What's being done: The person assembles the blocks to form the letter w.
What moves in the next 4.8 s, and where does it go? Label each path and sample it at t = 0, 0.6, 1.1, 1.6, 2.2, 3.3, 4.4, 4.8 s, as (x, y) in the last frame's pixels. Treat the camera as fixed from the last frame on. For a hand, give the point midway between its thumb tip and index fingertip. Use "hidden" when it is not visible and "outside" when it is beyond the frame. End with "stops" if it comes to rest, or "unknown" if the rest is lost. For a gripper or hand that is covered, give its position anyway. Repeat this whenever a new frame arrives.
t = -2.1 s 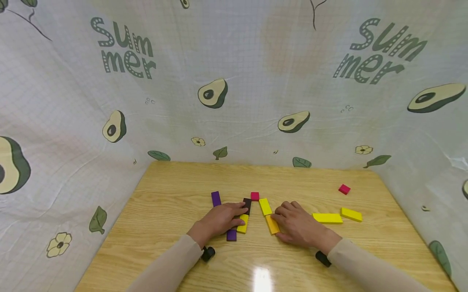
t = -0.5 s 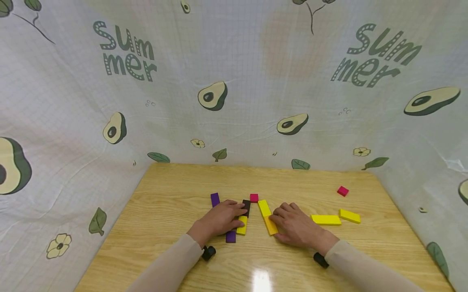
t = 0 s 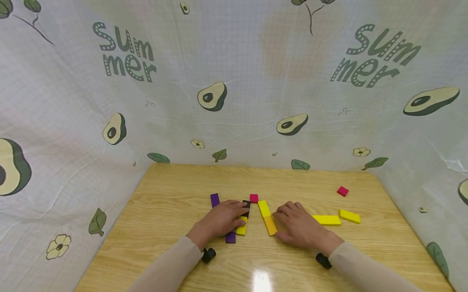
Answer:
small red square block: (343, 191) (343, 191) (343, 191) (343, 191) (343, 191) (343, 190) (305, 206) (290, 224)
left hand: (249, 220) (269, 232) (272, 235) (272, 239) (272, 239) unknown
right hand: (277, 228) (296, 222) (305, 223) (311, 221) (343, 203) (352, 195) (312, 210) (297, 228)

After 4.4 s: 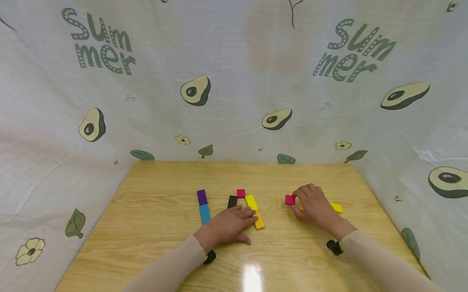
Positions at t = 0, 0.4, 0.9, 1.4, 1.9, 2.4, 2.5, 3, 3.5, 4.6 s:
small red square block: (290, 200) (276, 218) (272, 227) (271, 230) stops
right hand: (297, 204) (282, 221) (277, 230) (275, 234) (274, 235) (274, 234) (274, 234) (275, 233) (288, 218) (305, 211)

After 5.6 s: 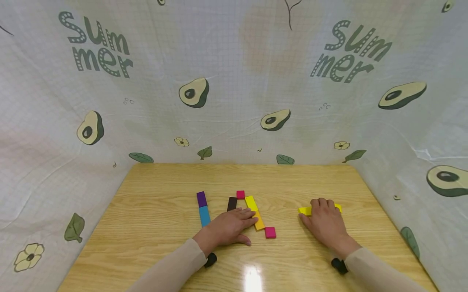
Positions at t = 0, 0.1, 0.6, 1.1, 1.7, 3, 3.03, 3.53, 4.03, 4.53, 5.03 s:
long yellow block: (306, 211) (306, 211) (305, 211) (310, 206) (304, 211) (281, 216) stops
right hand: (310, 215) (313, 216) (309, 212) (315, 214) (308, 216) (285, 221) stops

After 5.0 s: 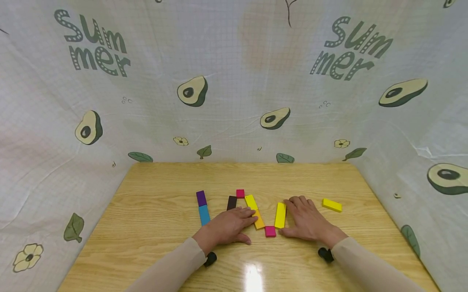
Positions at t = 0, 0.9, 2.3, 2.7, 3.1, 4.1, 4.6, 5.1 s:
short yellow block: (332, 205) (324, 202) (325, 202) (323, 202) (323, 201) (289, 195) (285, 194) (283, 194)
right hand: (284, 218) (327, 204) (333, 206) (332, 206) (330, 206) (295, 198) (292, 197) (289, 197)

